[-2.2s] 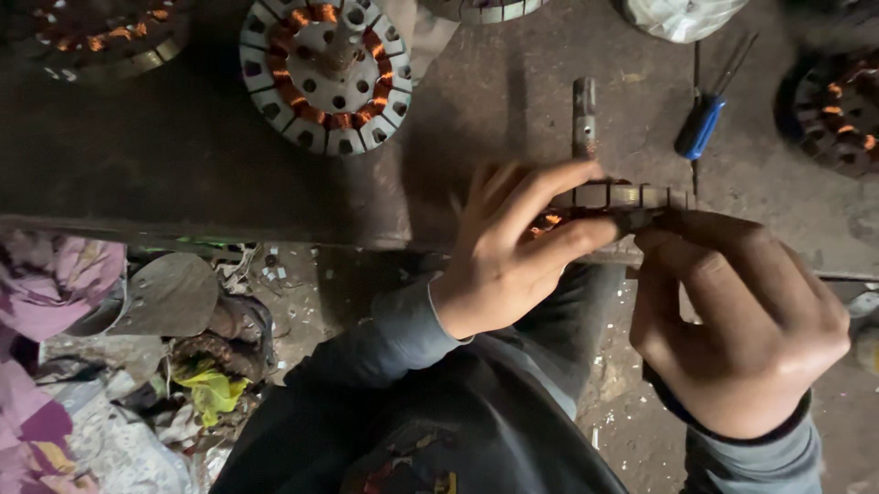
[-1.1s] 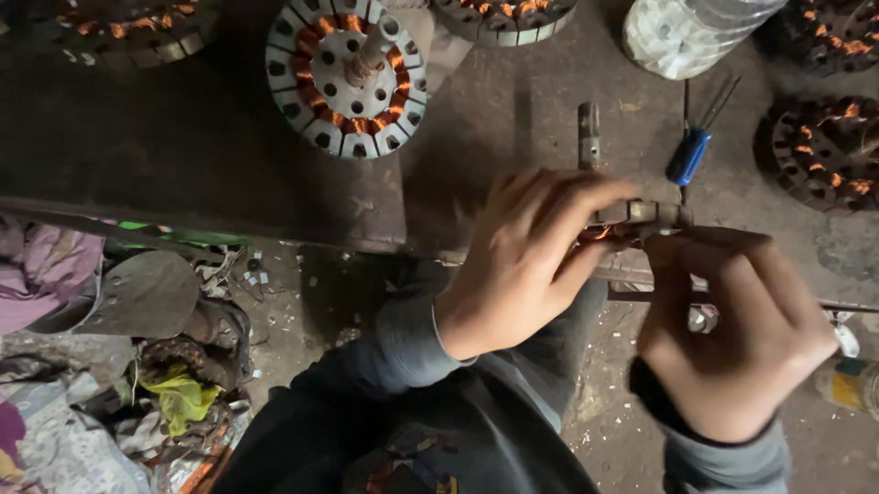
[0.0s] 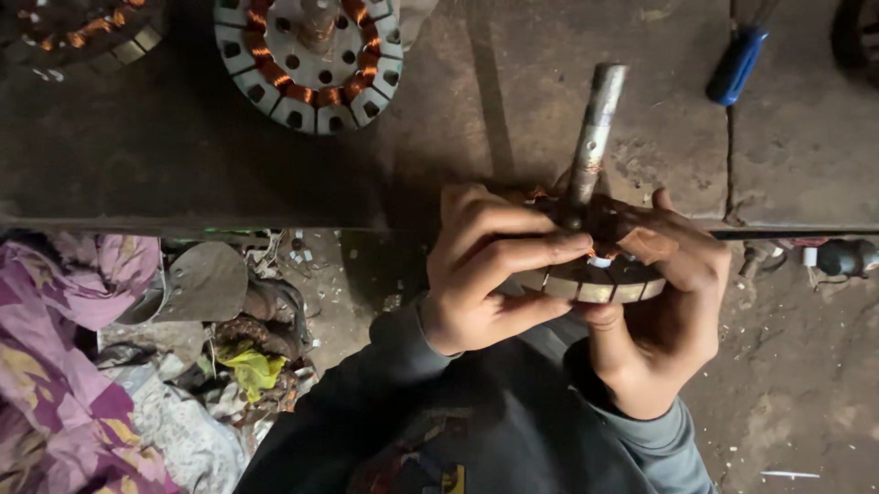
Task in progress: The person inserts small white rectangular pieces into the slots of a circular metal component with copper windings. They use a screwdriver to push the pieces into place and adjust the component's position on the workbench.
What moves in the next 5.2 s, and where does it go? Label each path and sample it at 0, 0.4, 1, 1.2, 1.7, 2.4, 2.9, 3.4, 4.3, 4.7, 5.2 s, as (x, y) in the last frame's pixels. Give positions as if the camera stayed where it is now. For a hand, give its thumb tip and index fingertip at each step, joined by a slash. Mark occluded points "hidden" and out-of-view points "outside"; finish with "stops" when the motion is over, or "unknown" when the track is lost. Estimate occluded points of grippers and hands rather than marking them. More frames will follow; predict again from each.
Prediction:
copper-wound metal stator with shaft: (584, 263) (614, 206) (632, 187) (631, 197) (639, 188) (626, 183) (634, 188) (628, 199) (639, 204) (651, 210) (641, 208)
blue-handled screwdriver: (747, 41) (747, 41) (747, 41) (747, 41) (747, 41) (747, 41) (774, 88) (814, 156) outside (876, 185) outside
small white rectangular piece: (600, 261) (628, 219) (659, 192) (654, 204) (662, 187) hidden hidden hidden hidden hidden hidden
left hand: (581, 290)/(579, 238) (608, 238)/(609, 181) (639, 220)/(653, 151) (659, 225)/(653, 158) (669, 227)/(668, 143) (624, 194)/(637, 127) (645, 233)/(645, 140) (645, 229)/(626, 161) (658, 224)/(636, 165) (660, 234)/(645, 167) (647, 224)/(635, 167)
right hand: (585, 298)/(637, 235) (582, 252)/(678, 173) (591, 239)/(701, 157) (594, 240)/(699, 144) (630, 238)/(718, 131) (713, 127)/(790, 114) (816, 141)/(831, 121) outside/(826, 125) outside outside (826, 226)/outside

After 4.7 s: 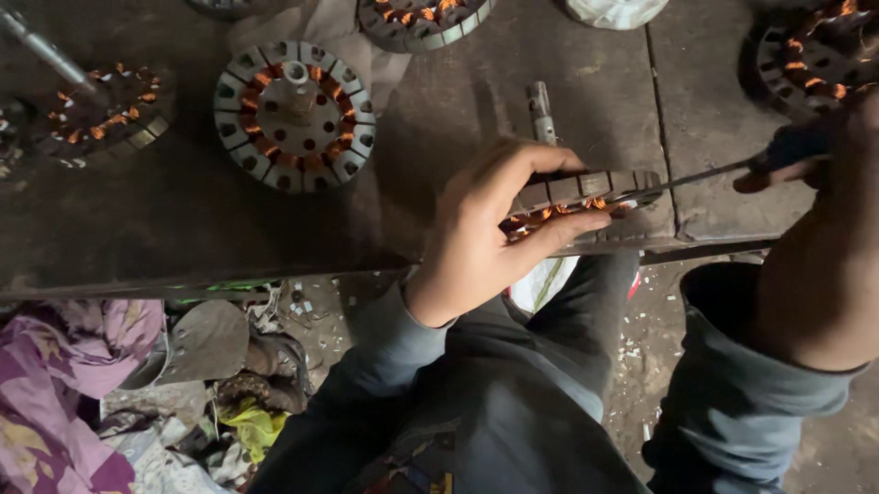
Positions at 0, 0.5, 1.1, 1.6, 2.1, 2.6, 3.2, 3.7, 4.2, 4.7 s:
copper-wound metal stator with shaft: (581, 203) (573, 203) (543, 201) (531, 173) (528, 166) (525, 146) (535, 187) (520, 196) (517, 195) (553, 199)
blue-handled screwdriver: (762, 161) (742, 157) hidden hidden (780, 78) stops
bunch of small white rectangular pieces: hidden hidden hidden hidden hidden hidden (651, 91) (629, 97) stops
small white rectangular piece: hidden hidden hidden hidden hidden hidden hidden (682, 115) (682, 118) (644, 157)
left hand: (594, 222)/(567, 168) (583, 216)/(559, 169) (547, 218)/(516, 170) (528, 198)/(500, 148) (536, 192)/(495, 148) (527, 168)/(495, 142) (526, 213)/(490, 174) (507, 215)/(473, 180) (506, 214)/(471, 181) (556, 232)/(539, 170)
right hand: (821, 139)/(778, 132) (700, 188)/(744, 154) (766, 128)/(814, 94) (747, 89)/(766, 83) (700, 31)/(711, 10) (695, 24)/(704, 0) (655, 86)/(664, 78) (704, 100)/(703, 77) (701, 140)/(695, 84) (698, 202)/(738, 205)

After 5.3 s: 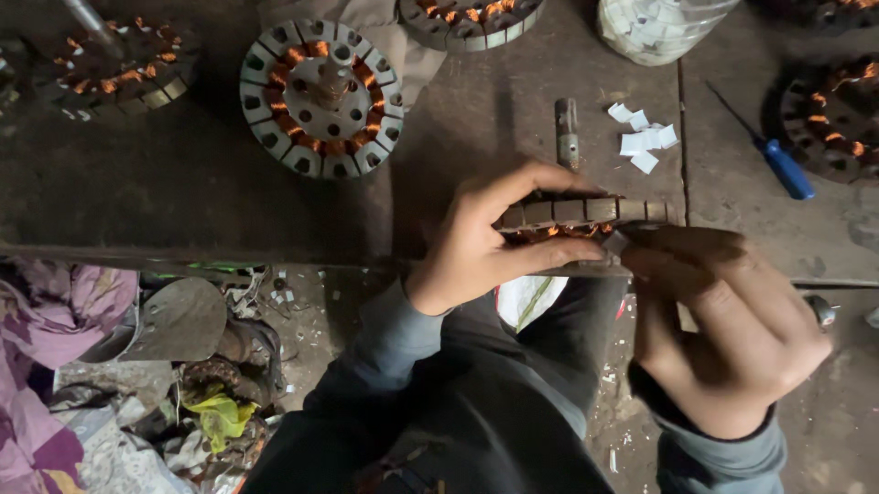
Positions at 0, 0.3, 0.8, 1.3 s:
copper-wound metal stator with shaft: (582, 220) (581, 221) (586, 219) (610, 191)
small white rectangular piece: (615, 243) (613, 248) (610, 234) (650, 200)
left hand: (587, 258)/(584, 192) (585, 261)/(574, 199) (586, 253)/(580, 200) (620, 228)/(616, 170)
right hand: (657, 260)/(644, 251) (656, 266)/(649, 242) (637, 256)/(629, 249) (684, 229)/(659, 221)

